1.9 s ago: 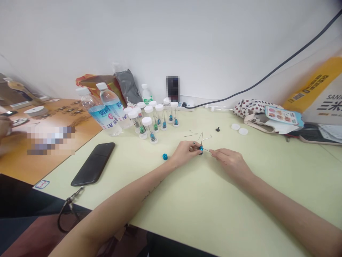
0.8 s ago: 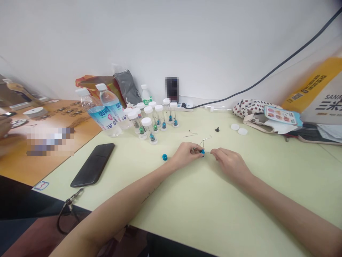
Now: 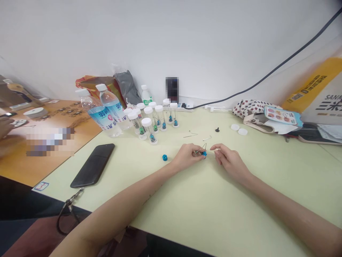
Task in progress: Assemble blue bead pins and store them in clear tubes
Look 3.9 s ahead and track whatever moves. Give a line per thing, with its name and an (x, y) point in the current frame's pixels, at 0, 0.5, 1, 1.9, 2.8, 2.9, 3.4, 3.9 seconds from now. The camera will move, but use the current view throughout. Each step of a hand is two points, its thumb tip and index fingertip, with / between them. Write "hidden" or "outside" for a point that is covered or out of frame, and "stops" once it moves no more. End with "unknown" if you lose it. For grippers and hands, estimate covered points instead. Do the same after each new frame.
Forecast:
right hand: (218, 152)/(212, 152) (215, 154)/(212, 157) (213, 153)/(211, 155) (214, 154)/(214, 160) (219, 159)/(205, 151) (220, 159)/(206, 151) (216, 150)/(210, 149) (217, 151)/(212, 153)

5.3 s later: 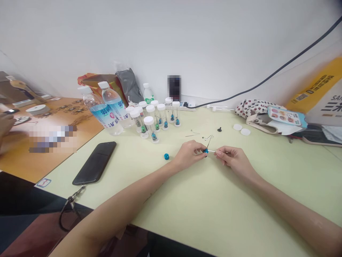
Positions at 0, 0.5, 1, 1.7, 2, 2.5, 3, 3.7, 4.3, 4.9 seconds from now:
clear plastic tube: (221, 109) (221, 109) (221, 109) (221, 109) (221, 109) (221, 109) (221, 109) (218, 121) (220, 169) (221, 177)
left hand: (207, 155)/(208, 152) (207, 154)/(207, 153) (207, 150)/(204, 149) (207, 149)/(210, 152) (209, 156)/(212, 154) (210, 159)/(210, 155) (208, 156)/(208, 154) (202, 161)/(208, 150) (221, 179)/(216, 150) (230, 195)/(225, 168)
right hand: (216, 151)/(218, 158) (217, 151)/(219, 160) (218, 149)/(216, 154) (225, 145)/(222, 137) (221, 148)/(218, 145) (227, 145)/(222, 140) (229, 116)/(227, 110) (229, 120)/(223, 117) (226, 170)/(216, 152) (206, 145)/(201, 139)

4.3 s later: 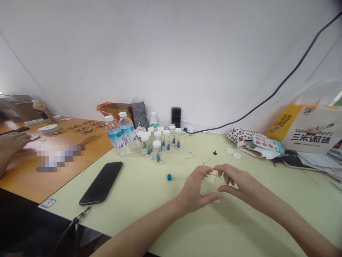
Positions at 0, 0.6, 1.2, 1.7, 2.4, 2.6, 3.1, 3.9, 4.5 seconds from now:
blue bead assembly with metal pins: (203, 174) (202, 174) (208, 177) (211, 172) (217, 162) (214, 170) (211, 174) (218, 177) (211, 174)
clear plastic tube: (217, 186) (219, 194) (220, 196) (218, 193) (210, 177) (212, 176) (210, 178) (217, 182) (210, 179)
left hand: (219, 195)/(213, 169) (228, 212)/(222, 187) (228, 215)/(222, 193) (225, 207)/(220, 187) (214, 184)/(212, 172) (216, 186)/(214, 171) (217, 188)/(216, 175) (220, 194)/(221, 179) (214, 183)/(214, 169)
right hand: (222, 188)/(213, 171) (205, 165)/(201, 160) (203, 170)/(202, 172) (204, 171)/(205, 174) (231, 152)/(230, 157) (222, 157)/(223, 165) (213, 161)/(215, 167) (221, 158)/(228, 164) (218, 157)/(217, 161)

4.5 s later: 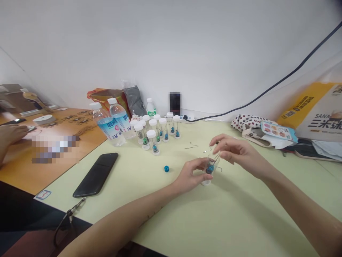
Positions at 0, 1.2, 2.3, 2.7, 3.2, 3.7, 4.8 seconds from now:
blue bead assembly with metal pins: (211, 168) (207, 167) (210, 171) (210, 171) (208, 183) (209, 185) (202, 189)
thin bent metal hex key: (219, 168) (219, 151) (213, 161) (216, 161) hidden hidden hidden
clear plastic tube: (209, 173) (206, 171) (210, 171) (209, 172) (210, 180) (210, 183) (216, 191)
left hand: (214, 177)/(215, 161) (211, 176)/(209, 155) (212, 177)/(215, 158) (210, 173)/(214, 154) (210, 176)/(224, 171) (211, 180)/(225, 178) (220, 194)/(231, 194)
right hand: (220, 150)/(219, 154) (238, 149)/(232, 154) (220, 155)/(218, 162) (227, 152)/(223, 158) (229, 173)/(227, 169) (230, 178)/(223, 170) (228, 192)/(224, 187)

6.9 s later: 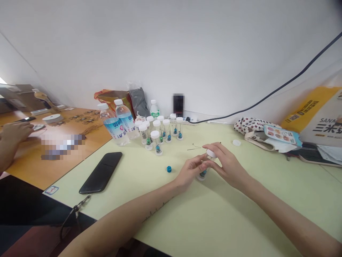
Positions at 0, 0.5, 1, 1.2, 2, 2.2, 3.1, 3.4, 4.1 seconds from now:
blue bead assembly with metal pins: (203, 173) (203, 174) (203, 174) (203, 175) hidden hidden hidden hidden (177, 147)
clear plastic tube: (206, 166) (206, 167) (206, 167) (206, 168) (234, 202) (219, 187) (176, 141) stops
white tube cap: (211, 153) (212, 156) (210, 154) (210, 155) (246, 199) (226, 180) (176, 131) stops
left hand: (207, 164)/(215, 162) (209, 166)/(214, 157) (208, 165)/(215, 160) (208, 166)/(215, 160) (236, 216)/(247, 199) (234, 207)/(237, 201) (179, 141)/(171, 127) (181, 143)/(174, 131) (184, 174)/(175, 165)

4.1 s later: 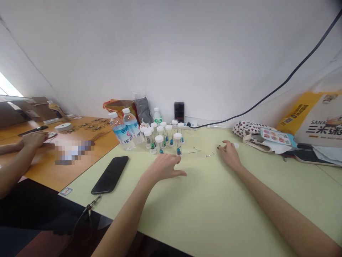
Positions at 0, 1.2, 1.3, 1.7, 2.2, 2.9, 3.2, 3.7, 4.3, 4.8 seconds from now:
small black threaded base: (219, 147) (221, 157) (217, 156) (214, 160) (216, 164) stops
left hand: (186, 174)/(178, 166) (208, 160)/(211, 160) (207, 159)/(211, 161) (207, 160)/(209, 160) (212, 166)/(213, 163) stops
right hand: (220, 147)/(222, 143) (221, 162)/(216, 159) (221, 163)/(214, 159) (219, 167)/(212, 164) (216, 170)/(218, 168) (216, 171)/(217, 172) stops

